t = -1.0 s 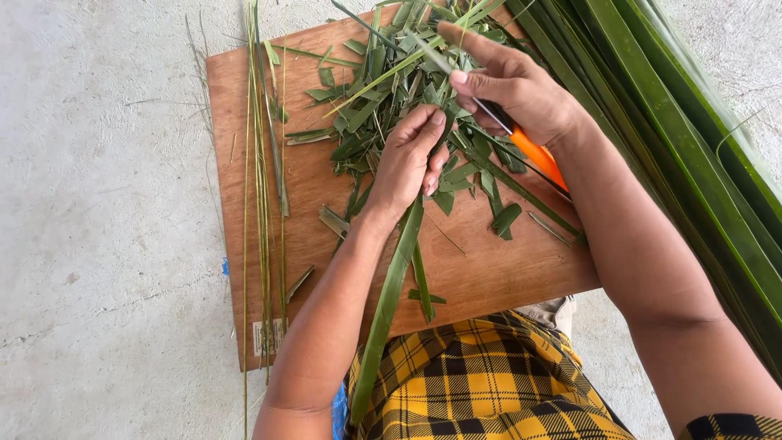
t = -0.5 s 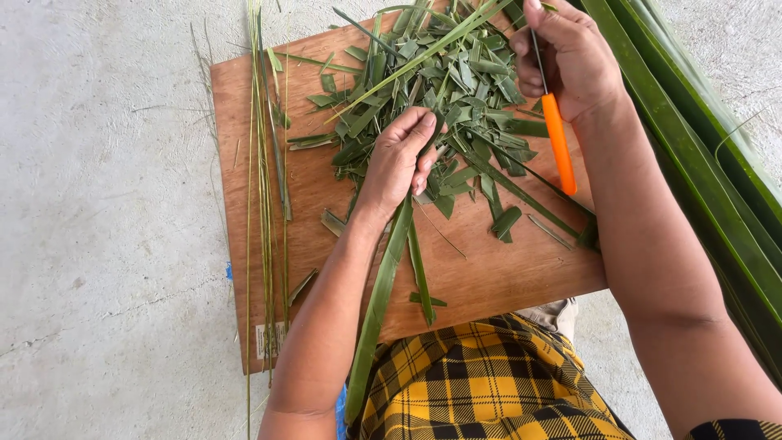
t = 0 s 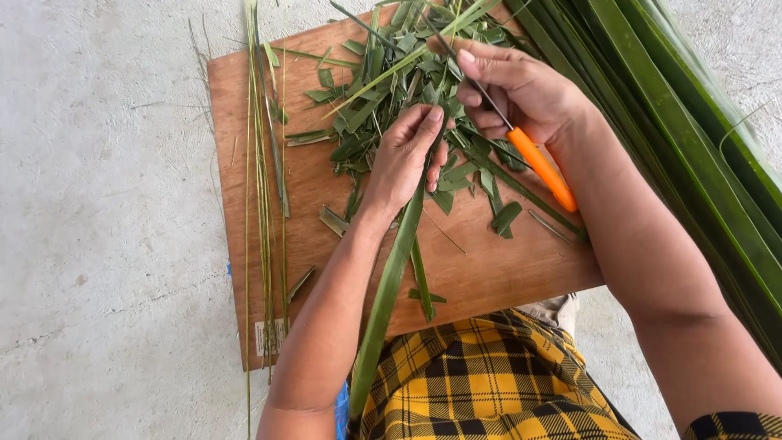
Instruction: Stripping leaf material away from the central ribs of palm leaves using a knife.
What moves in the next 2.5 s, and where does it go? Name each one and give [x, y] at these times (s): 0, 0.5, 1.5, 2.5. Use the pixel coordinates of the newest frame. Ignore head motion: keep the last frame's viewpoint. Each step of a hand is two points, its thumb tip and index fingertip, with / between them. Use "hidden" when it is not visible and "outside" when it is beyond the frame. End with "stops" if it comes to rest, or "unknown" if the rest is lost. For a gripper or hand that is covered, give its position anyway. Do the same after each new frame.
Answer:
knife with orange handle: [505, 121] [490, 145] [470, 129] [485, 141]
left hand: [436, 112]/[451, 126] [415, 102]/[428, 116] [405, 107]/[414, 113] [424, 103]/[442, 120]
right hand: [469, 50]/[435, 42] [441, 91]/[420, 94] [427, 106]/[419, 70] [435, 92]/[415, 95]

